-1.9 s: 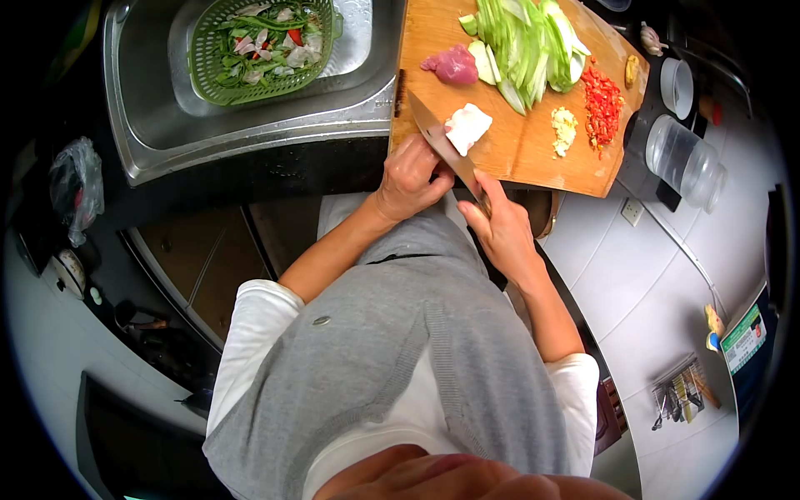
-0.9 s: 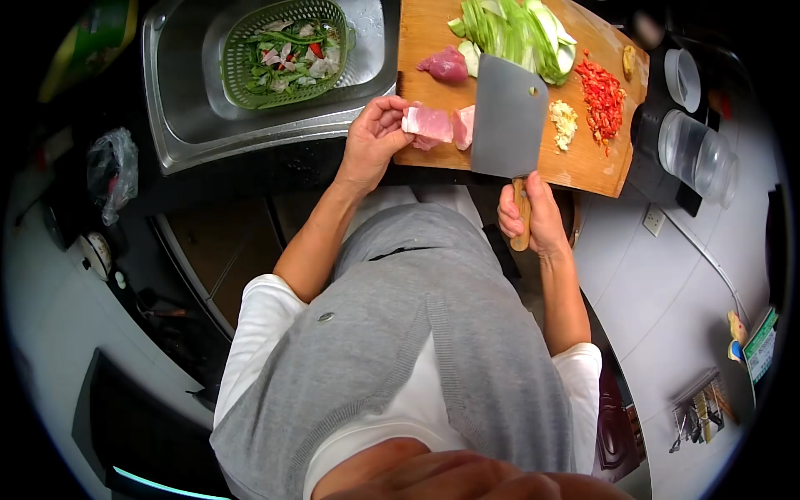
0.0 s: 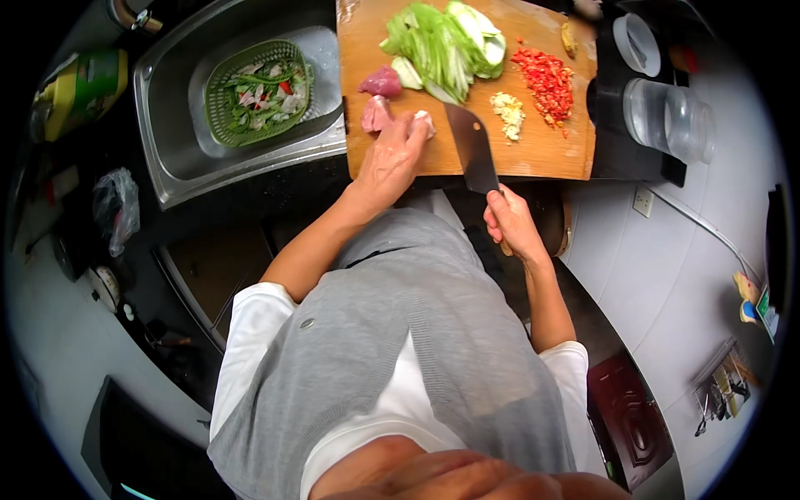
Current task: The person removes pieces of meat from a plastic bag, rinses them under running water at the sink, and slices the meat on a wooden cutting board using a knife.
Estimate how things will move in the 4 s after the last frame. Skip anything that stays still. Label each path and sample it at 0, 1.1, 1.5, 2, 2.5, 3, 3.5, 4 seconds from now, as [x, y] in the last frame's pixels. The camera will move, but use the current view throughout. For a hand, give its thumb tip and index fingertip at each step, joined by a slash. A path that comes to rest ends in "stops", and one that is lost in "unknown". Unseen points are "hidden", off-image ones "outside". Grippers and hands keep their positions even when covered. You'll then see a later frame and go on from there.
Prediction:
cleaver with wooden handle: [475, 156] [477, 155] [435, 123] [475, 161] [444, 134] [473, 161] [484, 160] [438, 135]
fatty white pork piece: [421, 125] [452, 138] [446, 135] stops
left hand: [416, 144]/[429, 118] [440, 145]/[448, 128] [435, 149]/[442, 139] [437, 148]/[443, 137] [436, 148]/[444, 137] [436, 150]/[439, 139] [437, 147]/[441, 135] [434, 150]/[436, 140]
right hand: [489, 190]/[482, 201] [504, 191]/[507, 179] [467, 155]/[476, 158] [505, 199]/[508, 187] [473, 171]/[481, 158] [500, 199]/[506, 189] [507, 198]/[511, 186] [469, 168]/[474, 156]

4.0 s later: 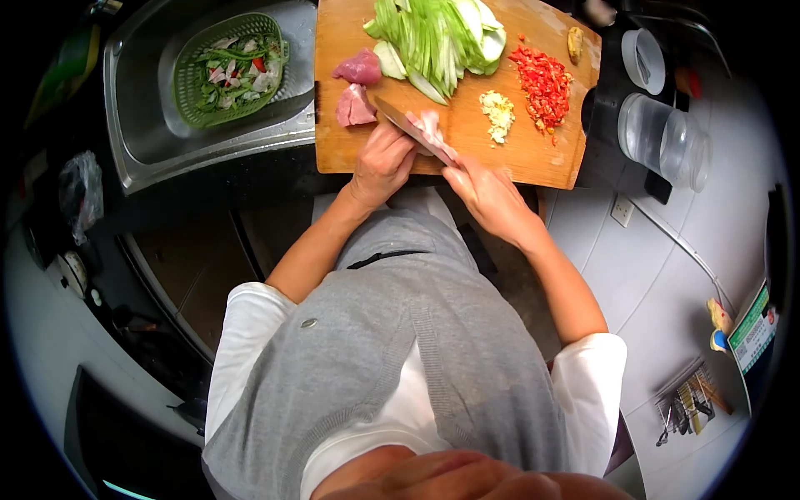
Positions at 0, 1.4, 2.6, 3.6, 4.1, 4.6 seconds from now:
cleaver with wooden handle: [418, 134] [457, 164] [451, 165] [469, 154] [448, 166] [448, 165]
right hand: [449, 174]/[455, 159] [484, 202]/[485, 191] [481, 203]/[486, 191] [496, 196]/[496, 193] [477, 202]/[484, 191] [478, 204]/[484, 188]

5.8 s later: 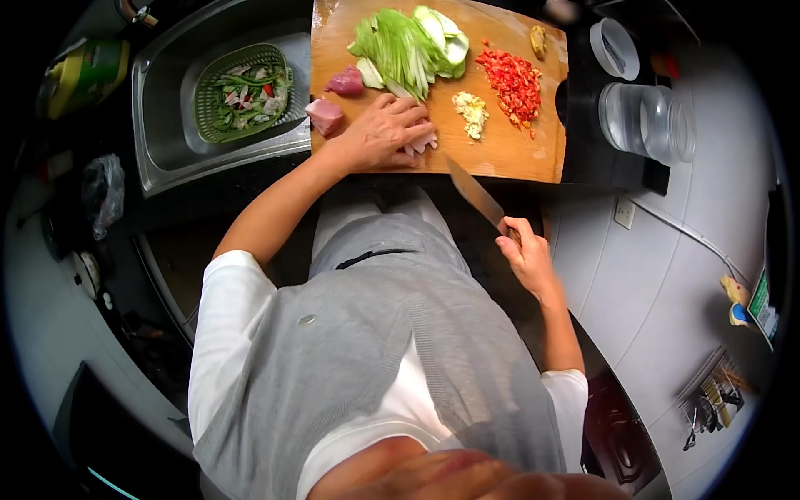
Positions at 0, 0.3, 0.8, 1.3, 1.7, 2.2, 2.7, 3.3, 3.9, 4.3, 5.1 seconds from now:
cleaver with wooden handle: [479, 197] [473, 162] [450, 153] [415, 132] [435, 152] [462, 142] [450, 144] [436, 159] [428, 151] [423, 147] [431, 145]
fatty white pork piece: [421, 139] [409, 133] [412, 135] [406, 124] [414, 132] [422, 123] [427, 124] [414, 132] [414, 131] [412, 133] [409, 126]
left hand: [412, 158]/[432, 129] [412, 154]/[406, 123] [412, 144]/[411, 126] [413, 143]/[419, 124] [411, 146]/[413, 131] [417, 131]/[416, 120] [422, 133]/[425, 124] [406, 150]/[407, 134] [402, 147]/[405, 130] [401, 144]/[403, 133] [401, 141]/[401, 123]
right hand: [493, 239]/[504, 221] [484, 206]/[479, 203] [469, 193]/[467, 191] [437, 165]/[449, 166] [460, 190]/[466, 186] [485, 170]/[476, 197] [468, 177]/[473, 182] [456, 196]/[456, 199] [450, 184]/[455, 190] [444, 179]/[451, 189] [452, 178]/[451, 188]

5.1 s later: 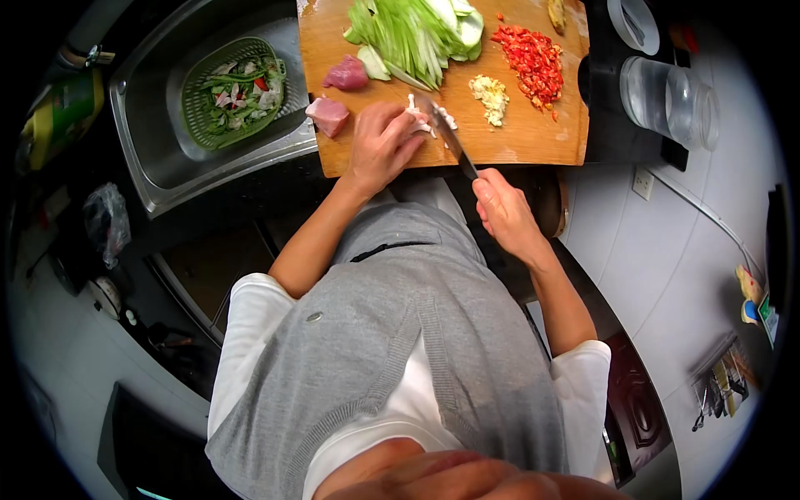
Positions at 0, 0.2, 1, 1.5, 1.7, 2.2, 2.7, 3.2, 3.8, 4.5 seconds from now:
cleaver with wooden handle: [451, 141] [444, 156] [430, 146] [439, 145] [428, 146] [395, 124] [417, 152] [387, 129] [406, 153] [417, 142]
fatty white pork piece: [425, 120] [423, 124] [421, 124] [407, 123] [411, 124] [414, 123] [411, 128] [408, 123] [411, 132] [417, 132]
left hand: [416, 137]/[415, 119] [409, 135]/[408, 120] [406, 134]/[403, 123] [397, 140]/[394, 125] [396, 140]/[393, 127] [397, 141]/[394, 129] [390, 146]/[386, 136] [392, 145]/[390, 134] [384, 148]/[382, 138] [386, 147]/[383, 138]
right hand: [477, 181]/[475, 186] [463, 188]/[468, 190] [458, 185]/[464, 192] [470, 187]/[471, 197] [459, 188]/[461, 192] [423, 160]/[435, 172] [445, 195]/[450, 195] [416, 165]/[426, 167] [435, 194]/[444, 196] [447, 177]/[456, 199]

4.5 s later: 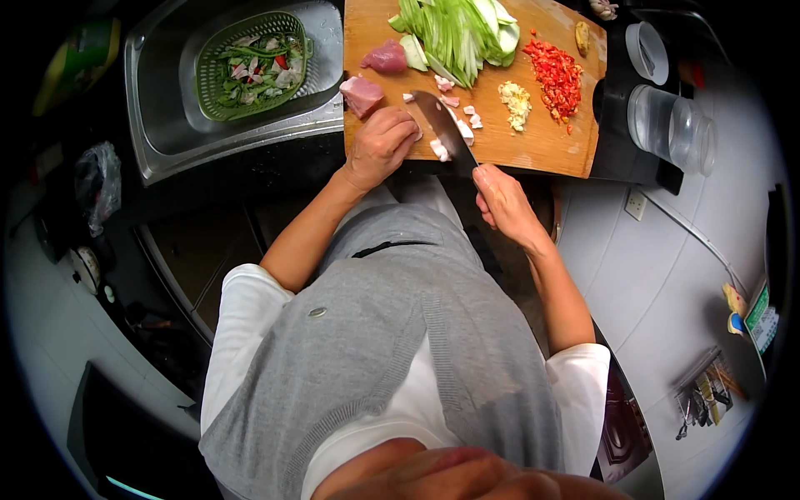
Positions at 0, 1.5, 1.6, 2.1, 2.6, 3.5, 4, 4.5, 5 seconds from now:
cleaver with wooden handle: [449, 134] [445, 153] [448, 150] [459, 150] [439, 126] [429, 121] [449, 153] [455, 153] [421, 127]
left hand: [416, 135]/[415, 125] [411, 145]/[411, 132] [416, 142]/[414, 129] [429, 140]/[433, 128] [430, 137]/[431, 127] [424, 134]/[423, 126] [415, 140]/[420, 129] [413, 140]/[416, 130] [411, 138]/[412, 130]
right hand: [475, 170]/[480, 193] [472, 195]/[471, 201] [474, 189]/[472, 195] [482, 193]/[481, 194] [465, 168]/[472, 169] [456, 158]/[460, 165] [477, 191]/[480, 201] [481, 192]/[481, 202] [449, 164]/[454, 171]

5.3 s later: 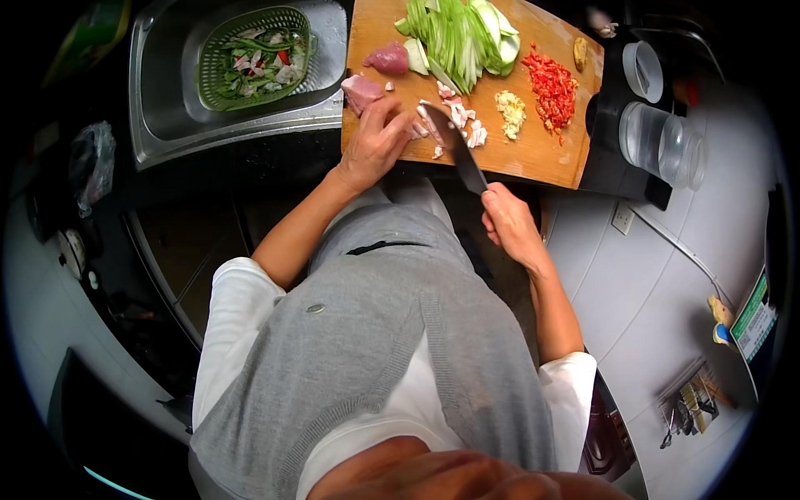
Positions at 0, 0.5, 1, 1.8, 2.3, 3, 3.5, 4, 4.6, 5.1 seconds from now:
cleaver with wooden handle: [458, 149] [498, 138] [510, 152] [478, 167] [439, 156] [482, 143] [443, 177] [432, 120] [462, 113] [455, 125]
fatty white pork piece: [458, 121] [472, 131] [478, 136] [487, 130] [479, 131] stops
pink lean pork chunk: [361, 91] [361, 91] [361, 91] [361, 91] [364, 92] [416, 116] [416, 118] [424, 74] [418, 80] [418, 80]
dark red meat chunk: [388, 59] [388, 59] [388, 59] [388, 59] [388, 59] [388, 59] [375, 61] [368, 84] [394, 120] [394, 111]
left hand: [408, 135]/[411, 117] [450, 136]/[463, 110] [451, 142]/[465, 111] [488, 167]/[486, 153] [347, 85]/[338, 62] [415, 110]/[409, 86] [359, 54]/[381, 45] [343, 91]/[382, 61] [397, 109]/[407, 101] [396, 115]/[397, 103]
right hand: [485, 192]/[479, 204] [519, 183]/[518, 184] [528, 193]/[531, 183] [488, 197]/[511, 179] [473, 185]/[473, 203] [506, 181]/[486, 190] [477, 206]/[476, 211] [465, 148]/[464, 171] [487, 152]/[470, 167] [480, 165]/[462, 175]

